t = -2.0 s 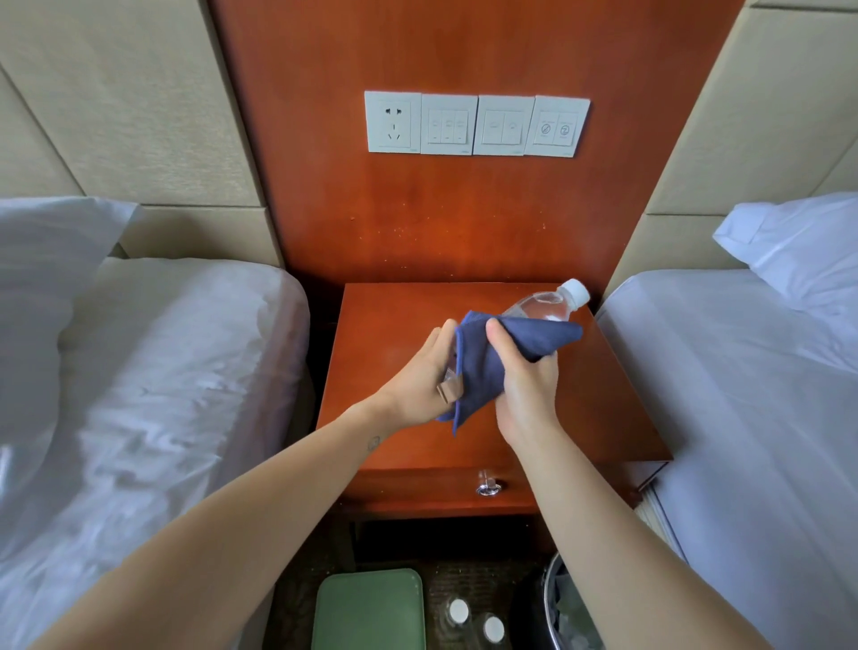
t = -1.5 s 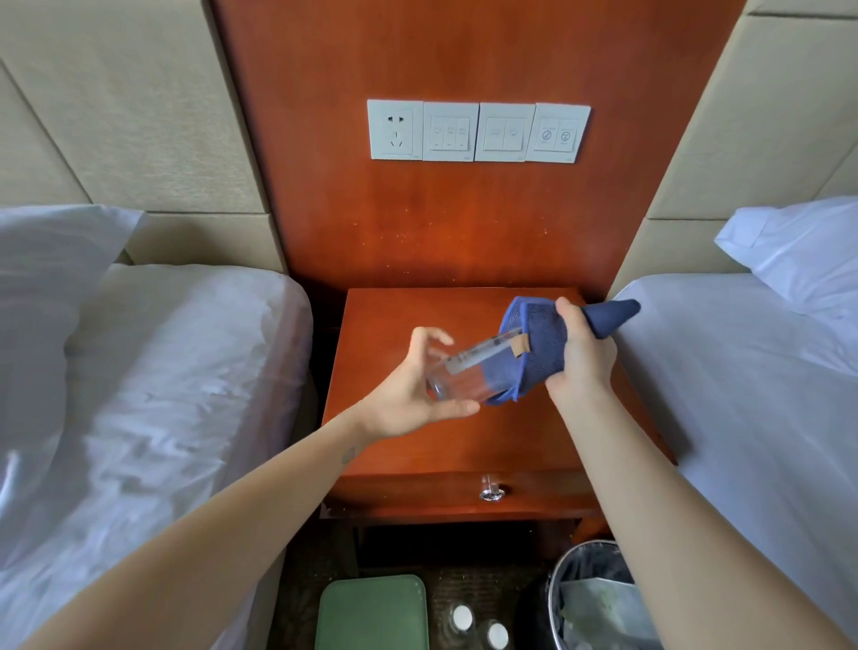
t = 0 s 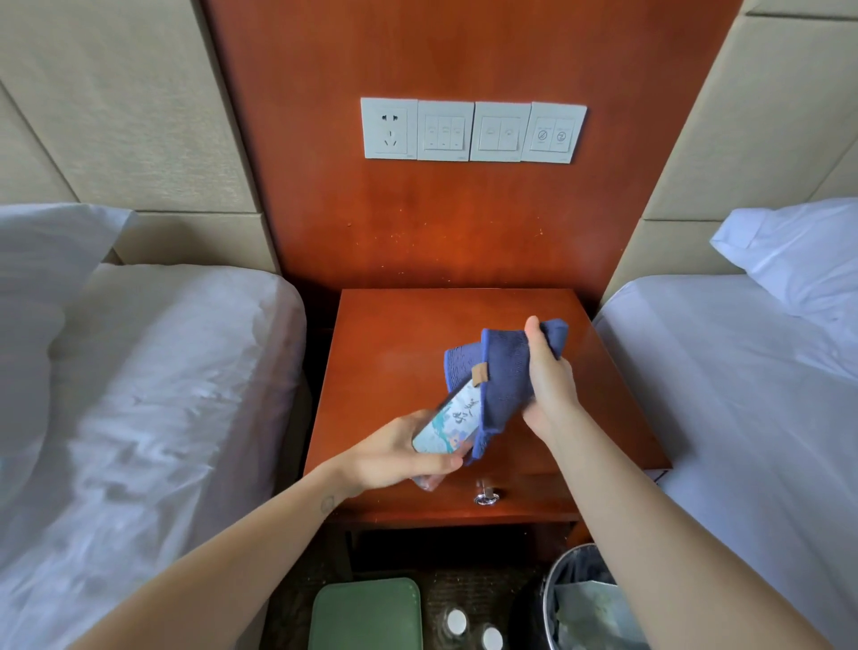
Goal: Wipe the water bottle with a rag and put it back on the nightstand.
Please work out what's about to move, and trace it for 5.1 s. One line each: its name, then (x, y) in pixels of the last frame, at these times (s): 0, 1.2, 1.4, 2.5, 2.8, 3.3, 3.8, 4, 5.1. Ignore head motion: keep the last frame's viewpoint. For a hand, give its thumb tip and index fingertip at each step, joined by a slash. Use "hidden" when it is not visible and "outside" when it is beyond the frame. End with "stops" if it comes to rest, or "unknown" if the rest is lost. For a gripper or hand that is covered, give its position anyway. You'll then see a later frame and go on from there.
clear water bottle with white cap: (463, 413) (472, 286) (476, 274) (478, 243) stops
blue rag: (501, 374) (494, 405) stops
left hand: (463, 463)/(455, 441) (489, 325)/(464, 297) (486, 312)/(466, 292) (486, 286)/(462, 264) (480, 285)/(448, 257) (462, 307)/(442, 266) (443, 346)/(427, 301) (432, 383)/(419, 339) (417, 649)/(406, 605)
right hand: (522, 318)/(510, 343) (480, 305)/(487, 290) (481, 294)/(490, 281) (483, 274)/(492, 260) (485, 281)/(500, 264) (485, 296)/(505, 271) (471, 340)/(484, 309) (472, 372)/(477, 341) (506, 631)/(500, 606)

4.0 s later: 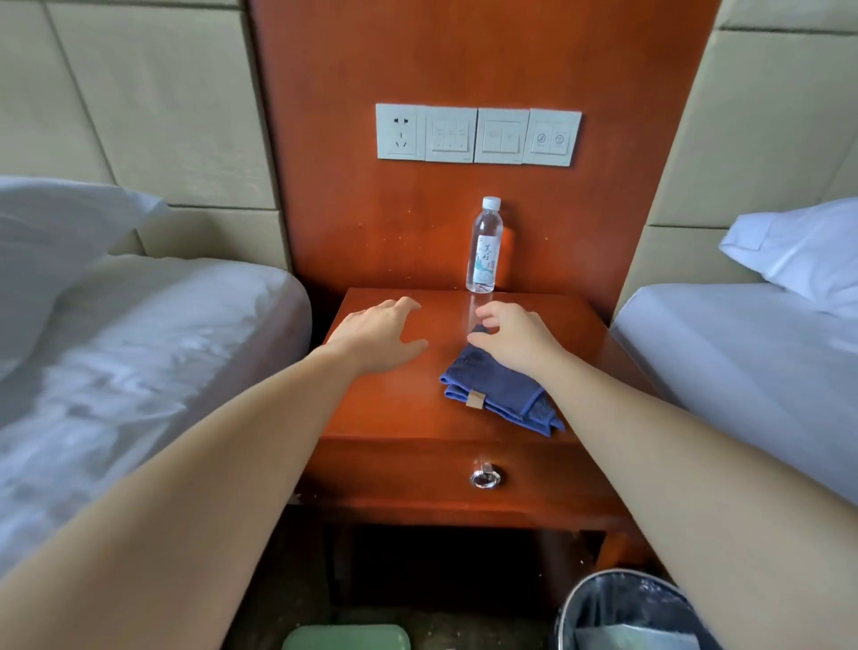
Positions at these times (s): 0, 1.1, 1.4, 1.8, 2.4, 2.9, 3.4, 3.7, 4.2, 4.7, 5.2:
blue rag: (499, 389) (499, 389) (499, 389) (499, 389) (499, 389) (499, 389) (499, 389) (499, 389) (499, 389) (472, 364) (505, 354)
clear water bottle with white cap: outside outside outside outside outside outside (439, 637) (443, 582) (423, 414) (405, 333) (400, 310)
left hand: (426, 342)/(416, 302) (386, 633)/(378, 581) outside/(399, 640) outside outside outside/(428, 625) outside/(432, 592) (464, 618)/(437, 544) (435, 423)/(420, 406) (415, 325)/(401, 324) (407, 296)/(402, 307)
right hand: (470, 333)/(477, 309) (501, 614)/(496, 588) outside/(483, 640) outside/(461, 640) outside outside/(431, 630) (447, 587)/(438, 561) (454, 502)/(456, 475) (461, 319)/(468, 307) (459, 392)/(476, 360) (517, 310)/(514, 315)

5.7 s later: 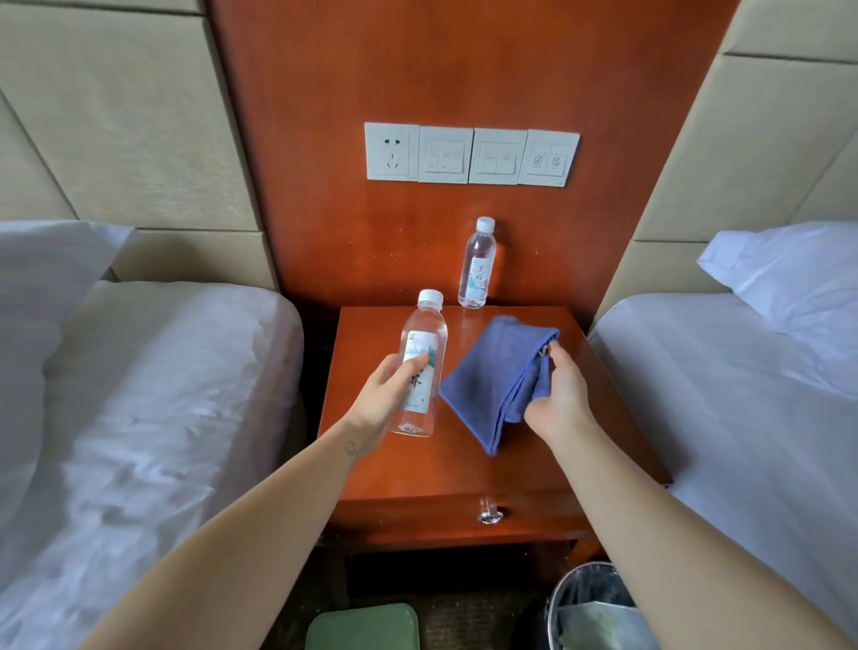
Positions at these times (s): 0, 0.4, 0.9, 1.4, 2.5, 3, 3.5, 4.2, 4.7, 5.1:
blue rag: (499, 377) (472, 353) (494, 358) (523, 335) (506, 348) (540, 329) (488, 375) (453, 397) (475, 417) (489, 391)
clear water bottle with white cap: (420, 367) (447, 368) (475, 375) (490, 377) (512, 345) (501, 368) (490, 341) (440, 354) (429, 362) (438, 357)
left hand: (425, 356)/(426, 360) (461, 362)/(448, 361) (476, 414)/(478, 349) (492, 417)/(484, 394) (487, 403)/(478, 359) (510, 346)/(480, 357) (467, 312)/(442, 346) (443, 311)/(450, 330) (388, 325)/(397, 330) (389, 328)/(410, 336)
right hand: (538, 341)/(520, 341) (478, 325)/(487, 314) (501, 318)/(503, 336) (516, 297)/(514, 309) (517, 306)/(521, 316) (557, 292)/(534, 298) (483, 324)/(484, 333) (435, 398)/(466, 372) (462, 400)/(473, 373) (496, 357)/(488, 359)

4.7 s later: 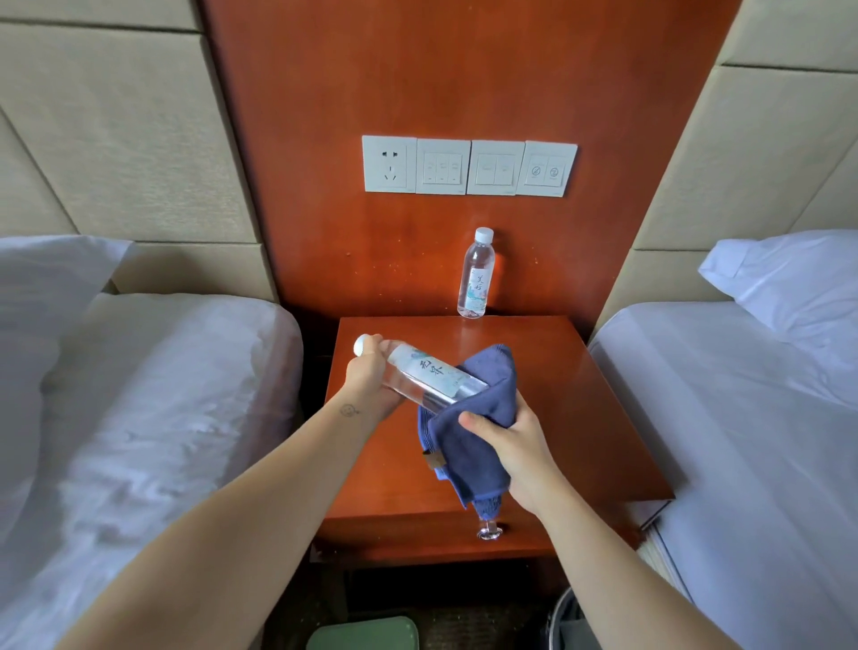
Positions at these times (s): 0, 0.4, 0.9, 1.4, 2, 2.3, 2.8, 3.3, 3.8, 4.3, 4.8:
blue rag: (473, 432) (487, 405) (471, 411) (464, 439) (437, 385) (452, 413) (442, 403) (473, 449) stops
clear water bottle with white cap: (426, 378) (435, 372) (439, 356) (422, 365) (429, 380) (444, 396) (425, 350) (404, 342) (481, 331) (505, 299) (505, 279)
left hand: (385, 339)/(394, 344) (386, 343)/(408, 350) (410, 319)/(426, 332) (419, 318)/(413, 328) (442, 319)/(447, 346) (462, 333)/(464, 345) (425, 292)/(438, 302) (405, 276)/(413, 291) (493, 268)/(484, 271) (468, 322)/(447, 300) (471, 310)/(459, 299)
right hand: (459, 416)/(471, 389) (494, 373)/(486, 374) (491, 370)/(461, 374) (479, 397)/(484, 412) (408, 399)/(467, 341) (414, 386)/(431, 365) (418, 414)/(452, 379) (419, 459)/(450, 368) (474, 354)/(489, 329) (496, 320)/(516, 302) (496, 303)/(513, 284)

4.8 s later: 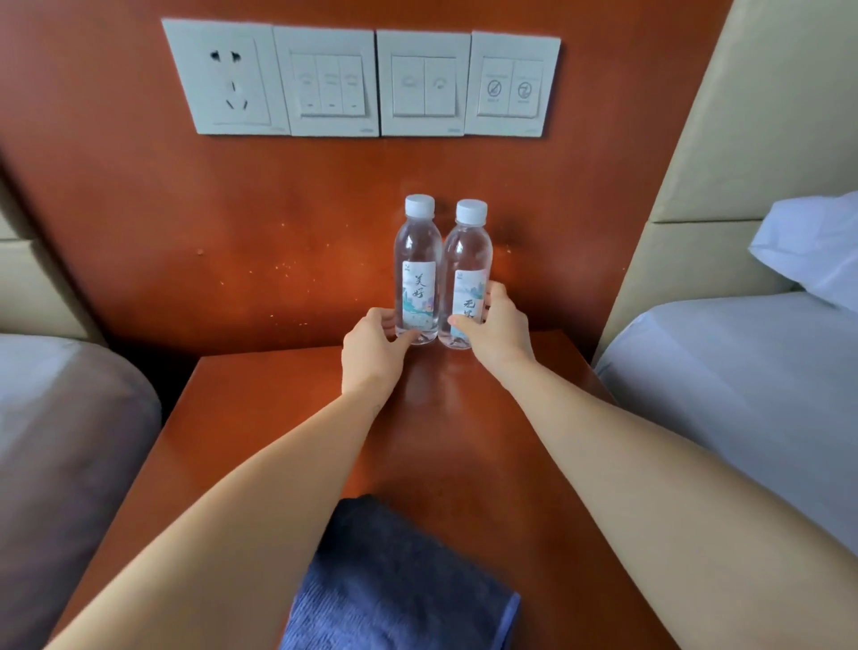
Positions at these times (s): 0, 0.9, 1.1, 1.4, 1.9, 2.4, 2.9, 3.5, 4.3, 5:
left hand: (414, 329)/(395, 313) (426, 333)/(364, 292) (418, 375)/(387, 310) (399, 418)/(363, 333) outside/(253, 589) unknown
right hand: (452, 316)/(477, 284) (453, 345)/(498, 298) (461, 362)/(484, 312) (417, 416)/(438, 353) outside/(410, 549) unknown

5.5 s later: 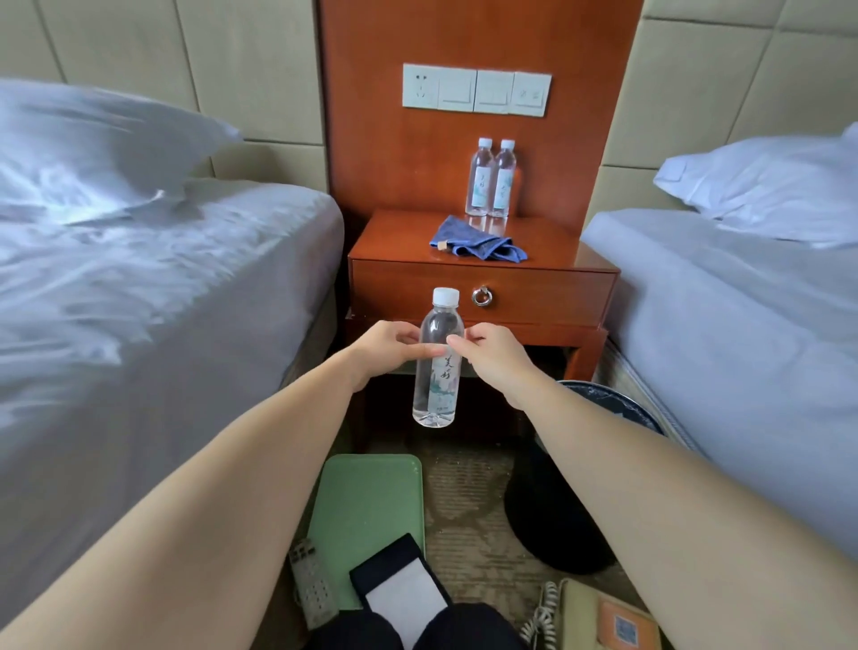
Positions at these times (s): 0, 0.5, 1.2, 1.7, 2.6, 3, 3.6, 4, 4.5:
blue rag: (476, 241) (476, 241) (476, 241) (476, 241) (473, 177) (461, 178) (476, 178) (489, 163) (486, 190)
clear water bottle with white cap: (438, 362) (434, 273) (424, 186) (412, 200) (433, 206) (449, 207) (466, 215) (471, 209) (474, 218)
left hand: (445, 348)/(436, 348) (438, 233)/(431, 254) (431, 132)/(423, 157) (426, 173)/(406, 177) (445, 185)/(430, 191) (455, 191)/(443, 191) (461, 205)/(462, 182) (470, 178)/(471, 190) (467, 215)/(456, 192)
right hand: (449, 334)/(457, 338) (444, 230)/(444, 245) (431, 133)/(432, 153) (431, 167)/(438, 183) (490, 143)/(476, 166) (461, 151)/(470, 162) (477, 149)/(483, 161) (492, 141)/(493, 150) (485, 153)/(489, 176)

